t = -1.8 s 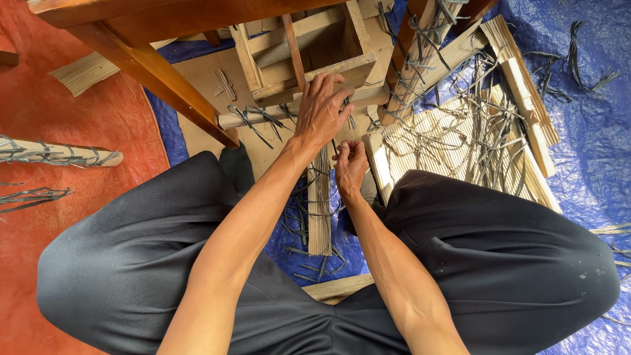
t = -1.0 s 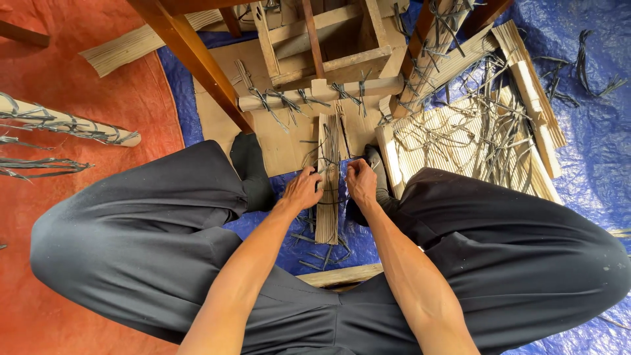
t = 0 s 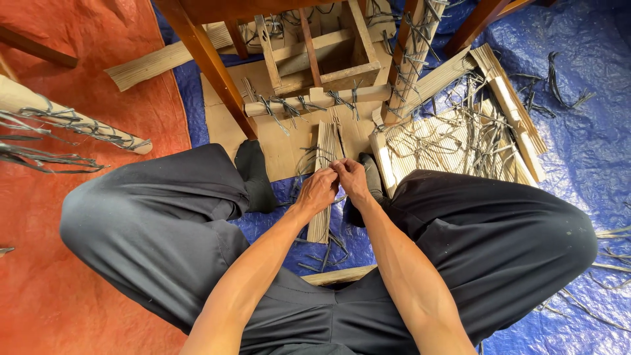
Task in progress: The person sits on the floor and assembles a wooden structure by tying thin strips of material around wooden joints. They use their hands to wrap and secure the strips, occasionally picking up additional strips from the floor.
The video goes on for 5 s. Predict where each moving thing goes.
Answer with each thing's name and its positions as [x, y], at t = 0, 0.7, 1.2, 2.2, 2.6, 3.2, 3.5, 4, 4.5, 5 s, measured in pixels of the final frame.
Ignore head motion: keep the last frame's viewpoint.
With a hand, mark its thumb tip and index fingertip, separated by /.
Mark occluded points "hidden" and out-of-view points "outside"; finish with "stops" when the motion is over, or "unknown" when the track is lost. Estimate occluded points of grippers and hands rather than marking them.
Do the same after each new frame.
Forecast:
thin dark gray tying strip: [334, 168] [365, 119] [375, 122] [378, 101] [380, 105] [375, 101] [378, 99] [373, 114] stops
left hand: [334, 182]/[334, 180] [341, 114]/[342, 113] [379, 108]/[370, 111] [381, 102]/[375, 92] [376, 102]/[373, 101] [369, 123]/[374, 115] [369, 117]/[382, 102] [373, 101]/[368, 100] [374, 95]/[367, 99] [372, 91]/[370, 95]
right hand: [336, 161]/[333, 166] [373, 131]/[369, 128] [375, 127]/[375, 125] [374, 129]/[367, 130] [383, 116]/[375, 123] [386, 88]/[381, 93] [391, 89]/[385, 91] [364, 121]/[371, 113] [364, 127]/[361, 129] [366, 132]/[362, 137]

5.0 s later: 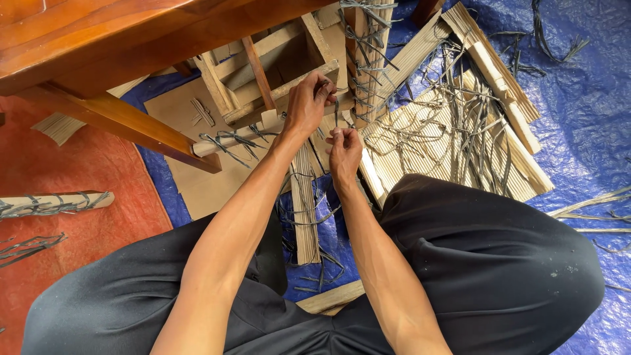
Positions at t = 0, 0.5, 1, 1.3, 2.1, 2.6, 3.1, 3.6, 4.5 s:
left hand: [331, 83]/[330, 88] [322, 78]/[323, 85] [335, 113]/[340, 103] [334, 115]/[340, 107] [322, 88]/[324, 83] [334, 119]/[345, 110] [334, 109]/[338, 103] [340, 120]/[337, 114] [328, 111]/[334, 103]
right hand: [337, 128]/[334, 133] [341, 125]/[337, 130] [341, 112]/[341, 119] [348, 119]/[345, 128] [350, 143]/[346, 150] [342, 111]/[344, 120] [338, 111]/[339, 111] [344, 109]/[347, 107] [339, 109]/[334, 110]

